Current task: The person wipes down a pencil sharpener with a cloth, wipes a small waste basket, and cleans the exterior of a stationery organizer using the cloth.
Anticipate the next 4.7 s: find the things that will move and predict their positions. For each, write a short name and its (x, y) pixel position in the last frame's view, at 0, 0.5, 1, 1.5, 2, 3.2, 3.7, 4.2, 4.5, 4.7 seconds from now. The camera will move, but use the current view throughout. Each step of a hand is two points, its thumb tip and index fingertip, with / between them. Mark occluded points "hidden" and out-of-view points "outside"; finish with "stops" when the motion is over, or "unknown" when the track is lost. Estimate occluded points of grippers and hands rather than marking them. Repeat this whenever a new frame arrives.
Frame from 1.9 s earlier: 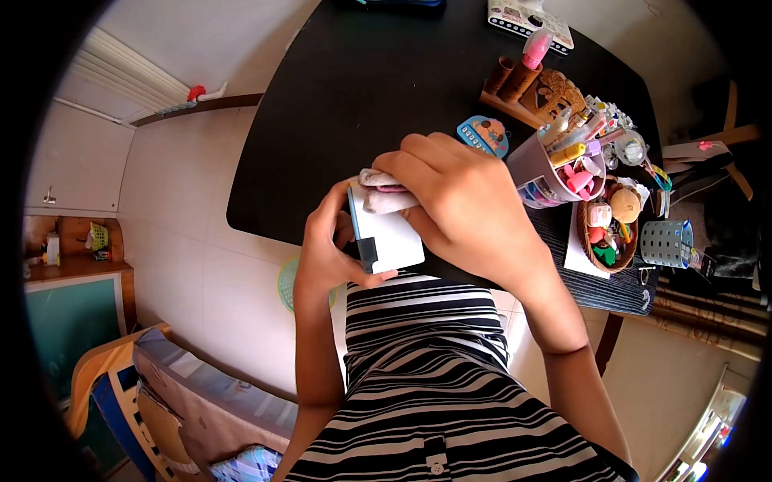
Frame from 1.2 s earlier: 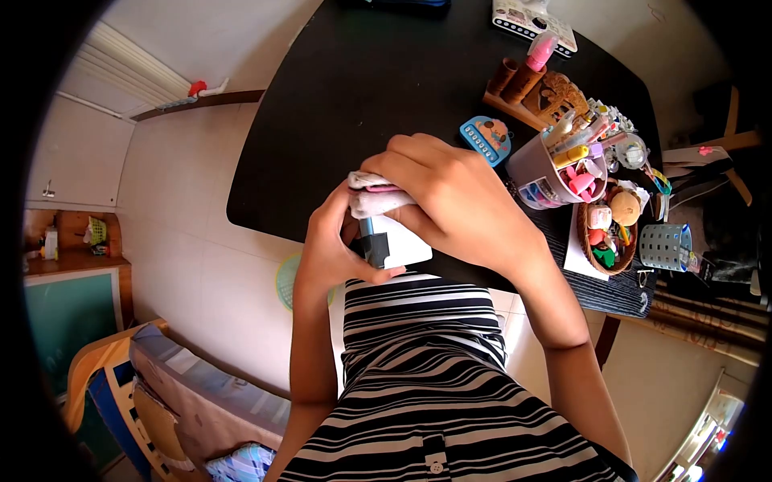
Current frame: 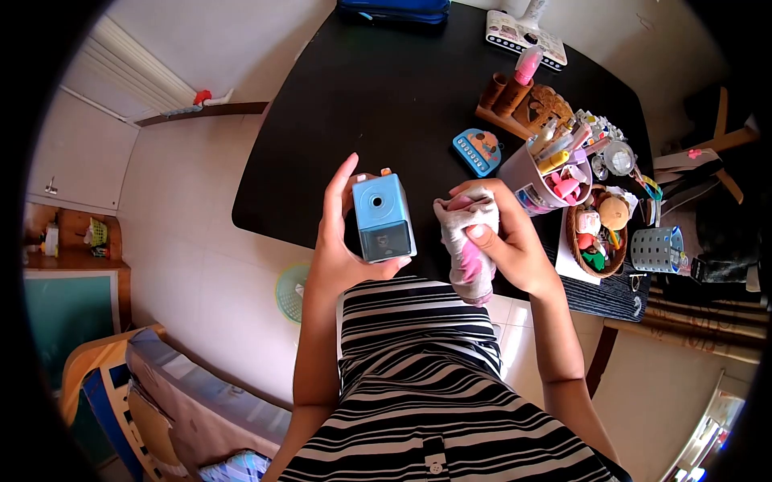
blue and white pencil sharpener: (382, 217) (386, 221) (400, 214) (397, 229) (404, 209) (399, 224) (395, 208) (391, 217) stops
pink and white cloth: (468, 241) (470, 240) (448, 210) (408, 201) (397, 253) (418, 198) (416, 247) (416, 196) (434, 190) (426, 195)
left hand: (405, 261)/(358, 161) (412, 256)/(358, 172) (410, 241)/(377, 170) (415, 249)/(382, 175) (412, 239)/(382, 174) (408, 249)/(383, 173) (407, 243)/(379, 167) (406, 241)/(377, 168) (403, 243)/(385, 178) (402, 241)/(388, 179)
right hand: (462, 229)/(455, 194) (447, 229)/(447, 199) (433, 216)/(432, 179) (406, 215)/(403, 173) (395, 267)/(393, 237) (416, 213)/(411, 176) (417, 260)/(406, 226) (411, 209)/(406, 171) (420, 202)/(422, 163) (412, 208)/(411, 168)

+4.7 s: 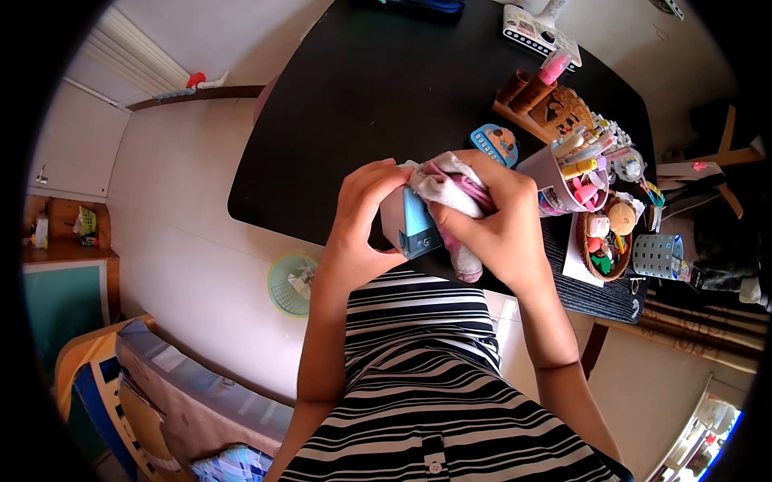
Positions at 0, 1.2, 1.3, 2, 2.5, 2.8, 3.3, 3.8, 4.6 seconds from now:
blue and white pencil sharpener: (410, 218) (413, 218) (414, 217) (417, 211) (417, 210) (413, 205) (413, 201) (408, 197) (410, 194)
pink and white cloth: (452, 194) (450, 196) (452, 196) (495, 198) (471, 191) (465, 213) (464, 242) (462, 226) (462, 253)
left hand: (416, 239)/(409, 174) (423, 239)/(407, 170) (422, 239)/(407, 170) (422, 240)/(405, 169) (423, 240)/(403, 162) (427, 244)/(394, 154) stops
right hand: (437, 207)/(438, 164) (440, 211)/(445, 167) (441, 212)/(447, 167) (481, 197)/(483, 168) (457, 203)/(457, 166) (456, 230)/(454, 192) (460, 261)/(457, 221) (449, 231)/(458, 195) (450, 267)/(446, 226)

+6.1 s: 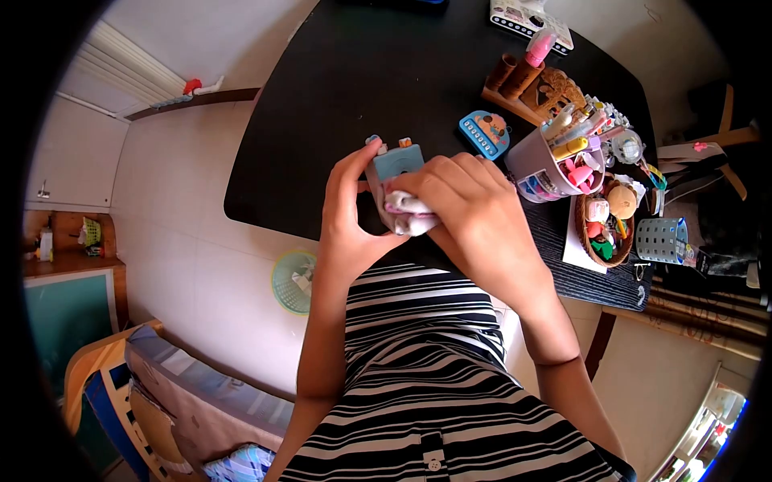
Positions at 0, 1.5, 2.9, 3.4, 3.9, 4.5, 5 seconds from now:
blue and white pencil sharpener: (396, 171) (397, 186) (400, 189) (396, 183) (401, 190) (395, 208) (395, 189)
pink and white cloth: (410, 212) (432, 230) (423, 256) (410, 234) (424, 268) (403, 178) (427, 232)
right hand: (426, 220)/(404, 184) (446, 237)/(428, 210) (446, 259)/(420, 234) (428, 235)/(401, 208) (444, 266)/(416, 246) (420, 181)/(399, 156) (448, 235)/(417, 209)

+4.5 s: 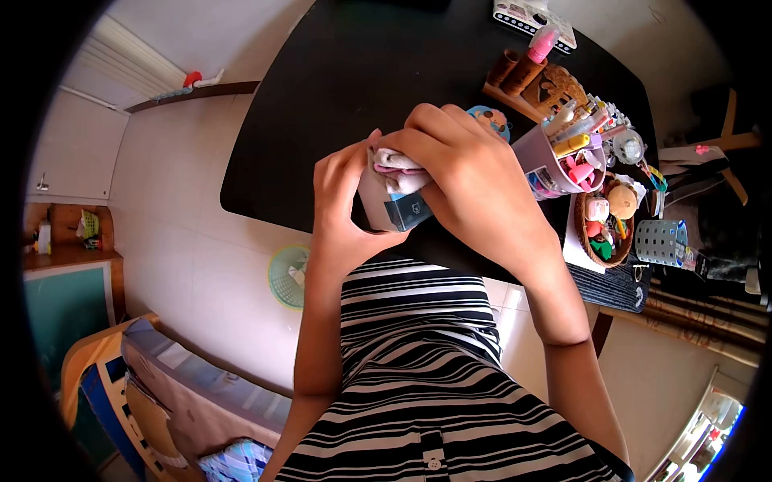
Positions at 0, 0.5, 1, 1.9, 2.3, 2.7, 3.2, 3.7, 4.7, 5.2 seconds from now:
blue and white pencil sharpener: (392, 202) (392, 182) (394, 184) (397, 183) (398, 184) (393, 175) (397, 184) (393, 184) (397, 186) (387, 178)
pink and white cloth: (401, 171) (425, 227) (448, 198) (439, 207) (442, 204) (404, 220) (458, 204) (432, 207) (446, 197) (411, 213)
right hand: (418, 174)/(396, 148) (446, 230)/(414, 203) (463, 205)/(440, 177) (453, 217)/(434, 191) (464, 214)/(435, 182) (421, 224)/(395, 196) (471, 213)/(450, 184) (443, 216)/(428, 189) (456, 206)/(438, 179) (426, 217)/(403, 193)

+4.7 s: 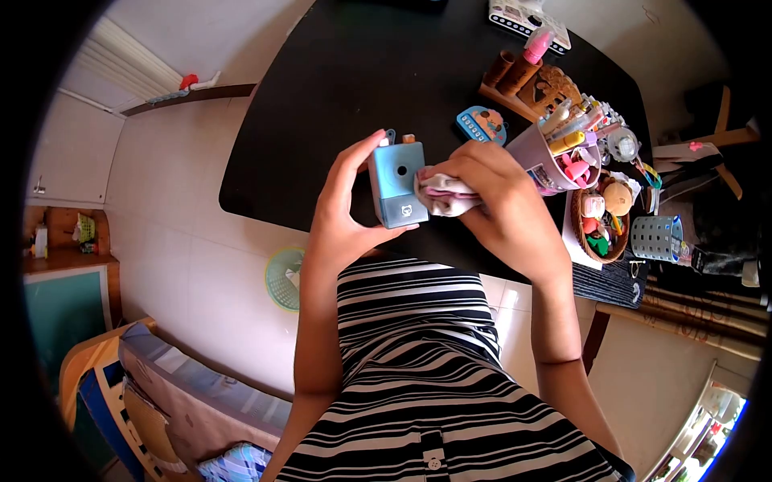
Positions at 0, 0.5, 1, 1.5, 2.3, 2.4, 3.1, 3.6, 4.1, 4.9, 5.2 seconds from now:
blue and white pencil sharpener: (398, 183) (388, 176) (394, 194) (406, 193) (386, 188) (386, 188) (386, 188) (386, 188) (386, 188) (390, 204) (392, 184)
pink and white cloth: (446, 194) (412, 210) (469, 211) (470, 207) (485, 211) (489, 213) (466, 209) (488, 208) (484, 202) (421, 173) (421, 226)
left hand: (413, 222)/(383, 132) (411, 220)/(384, 134) (407, 222)/(401, 140) (418, 226)/(409, 145) (481, 256)/(452, 174) (478, 258)/(449, 184) (431, 227)/(437, 180) (380, 219)/(400, 175) (377, 220)/(339, 148) (400, 229)/(379, 159) (392, 234)/(381, 162)
right hand: (456, 203)/(438, 176) (426, 214)/(404, 191) (470, 221)/(455, 182) (464, 219)/(455, 178) (527, 222)/(505, 154) (542, 229)/(512, 156) (478, 272)/(506, 181) (476, 236)/(475, 172) (483, 180)/(467, 173) (433, 192)/(421, 157) (440, 245)/(418, 205)

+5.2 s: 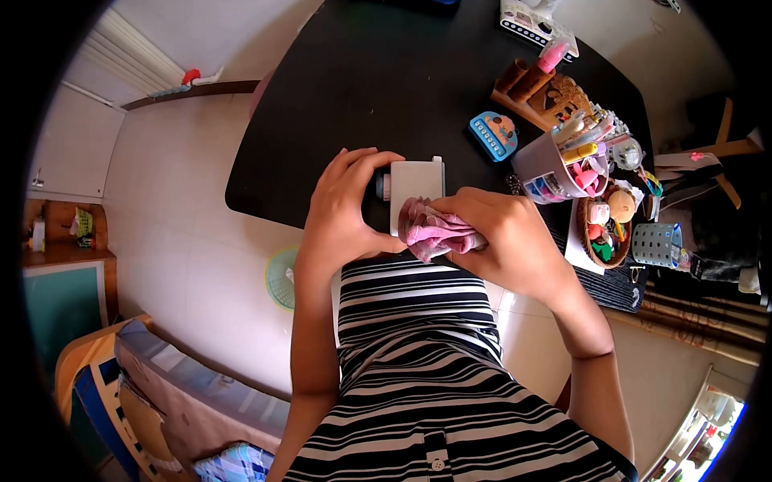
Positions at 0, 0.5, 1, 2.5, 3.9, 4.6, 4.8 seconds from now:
blue and white pencil sharpener: (415, 188) (410, 203) (414, 199) (420, 196) (420, 199) (415, 206) (420, 200)
pink and white cloth: (437, 230) (440, 186) (439, 158) (466, 185) (470, 185) (448, 187) (481, 198)
right hand: (454, 249)/(435, 208) (449, 204)/(443, 166) (447, 176)/(441, 141) (479, 197)/(465, 159) (478, 202)/(471, 166) (459, 204)/(449, 169) (490, 214)/(480, 180)

